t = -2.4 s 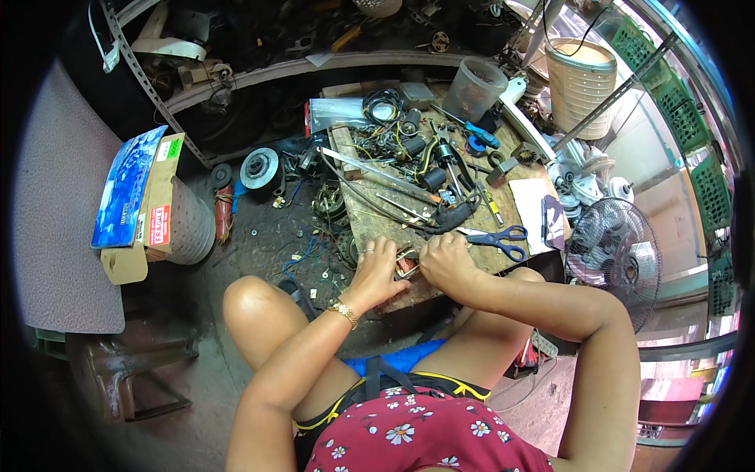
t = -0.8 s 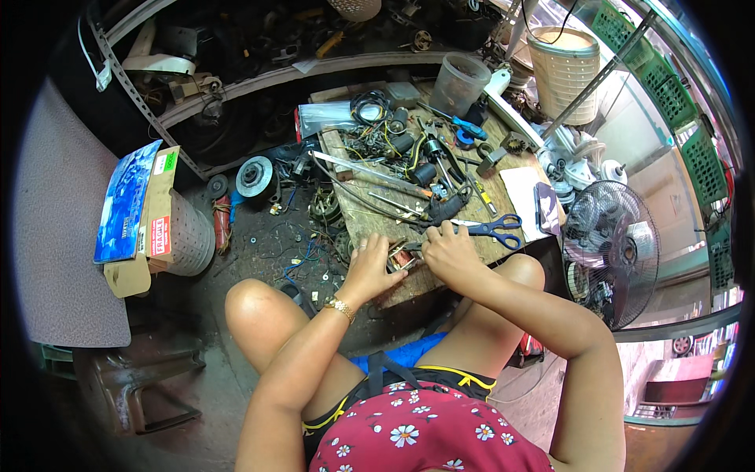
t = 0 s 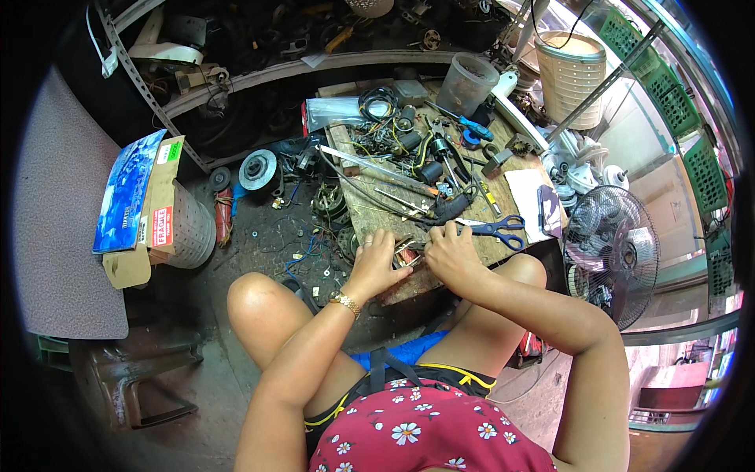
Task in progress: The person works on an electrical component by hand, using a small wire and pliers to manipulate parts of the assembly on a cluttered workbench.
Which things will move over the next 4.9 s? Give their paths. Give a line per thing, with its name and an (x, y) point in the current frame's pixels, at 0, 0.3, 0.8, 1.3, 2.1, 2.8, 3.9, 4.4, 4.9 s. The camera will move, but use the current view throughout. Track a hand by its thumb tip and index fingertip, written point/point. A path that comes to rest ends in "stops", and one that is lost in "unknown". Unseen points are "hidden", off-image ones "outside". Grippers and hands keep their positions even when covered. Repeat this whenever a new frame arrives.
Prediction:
right hand: (434, 255)/(437, 249) (425, 256)/(432, 246) (419, 257)/(431, 251) (431, 263)/(432, 263) (438, 266)/(436, 260) (421, 272)/(428, 263) (419, 271)/(425, 261) (428, 268)/(427, 261) (428, 270)/(423, 271)

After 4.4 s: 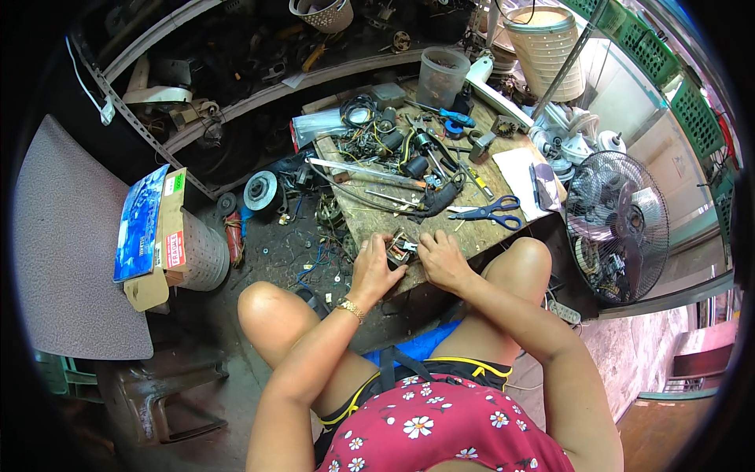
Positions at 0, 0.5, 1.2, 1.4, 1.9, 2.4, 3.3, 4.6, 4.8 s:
small transformer with copper coil: (400, 250) (399, 250) (401, 251) (402, 250) (400, 248) (398, 251) (394, 246) (398, 234) (392, 235)
dark-handled pliers: (413, 248) (420, 247) (425, 252) (419, 244) (427, 243) (411, 247) hidden (436, 209) (439, 211)
left hand: (404, 267)/(389, 237) (405, 265)/(388, 237) (405, 269)/(390, 240) (405, 267)/(391, 239) (404, 268)/(389, 238) (405, 268)/(389, 238) (400, 258)/(382, 229) (414, 251)/(393, 218) (407, 249)/(387, 219)
right hand: (426, 258)/(424, 252) (425, 260)/(422, 263) (426, 254)/(420, 259) (424, 263)/(425, 267) (439, 255)/(439, 251) (428, 257)/(430, 251) (419, 248)/(421, 242) (428, 234)/(418, 220) (459, 228)/(444, 215)

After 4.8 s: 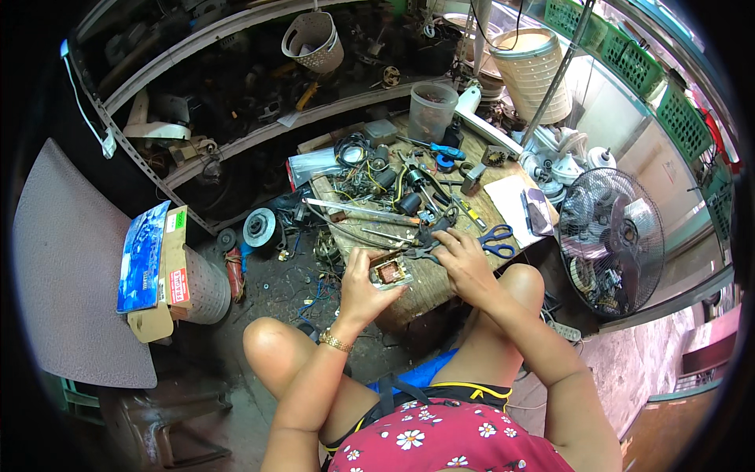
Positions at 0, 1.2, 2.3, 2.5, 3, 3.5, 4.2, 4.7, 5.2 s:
small transformer with copper coil: (388, 273) (363, 259) (375, 257) (379, 255) (383, 248) (366, 225) (357, 227) stops
dark-handled pliers: (429, 254) (418, 264) stops
small thin wire: hidden hidden (397, 251) (395, 257) (403, 243) (396, 232) (385, 214) (376, 216) (375, 221)
left hand: (403, 285)/(382, 258) (371, 266)/(346, 233) (397, 277)/(365, 234) (398, 279)/(370, 231) (392, 267)/(360, 209) (389, 245)/(338, 167) (370, 248)/(355, 205) (361, 239)/(337, 198) (363, 240)/(340, 205)
right hand: (452, 262)/(438, 251) (423, 250)/(422, 240) (407, 255)/(408, 249) (400, 257)/(401, 253) (401, 244)/(403, 239) (377, 213)/(381, 209) (390, 210)/(391, 216) (383, 218)/(386, 218) (381, 224)/(381, 223)

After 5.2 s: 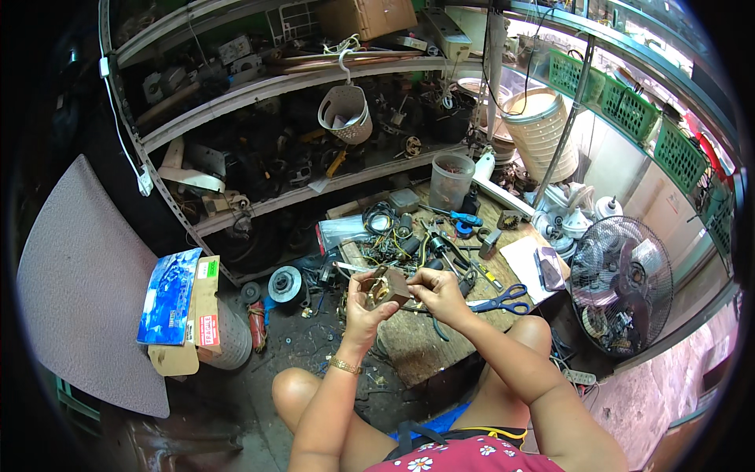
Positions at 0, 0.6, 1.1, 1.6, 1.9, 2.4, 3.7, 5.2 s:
small transformer with copper coil: (387, 289) (407, 305) (407, 301) (391, 297) (395, 297) (405, 307) (398, 292) (408, 295)
small thin wire: (406, 286) (414, 283) (422, 281) (421, 283) (410, 296) hidden (421, 286) (424, 291)
left hand: (398, 302)/(376, 271) (421, 320)/(384, 258) (413, 322)/(398, 281) (391, 309)/(386, 271) (400, 311)/(384, 265) (421, 324)/(370, 261) (395, 306)/(392, 273) (417, 314)/(400, 275)
right hand: (411, 288)/(411, 287) (412, 289)/(413, 288) (423, 280)/(420, 285) (433, 284)/(434, 281) (418, 293)/(424, 290) (410, 301)/(410, 282) (431, 288)/(428, 286) (428, 289)/(429, 288)

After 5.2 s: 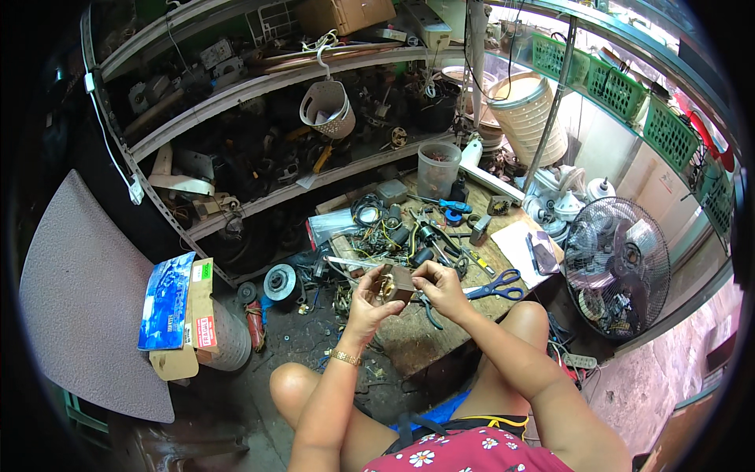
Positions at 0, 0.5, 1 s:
small transformer with copper coil: (394, 286) (399, 295) (397, 301)
left hand: (404, 304)/(386, 266) (410, 313)/(388, 267) (406, 316)/(396, 286)
right hand: (414, 279)/(415, 277) (408, 281)/(413, 280) (428, 294)/(433, 290)

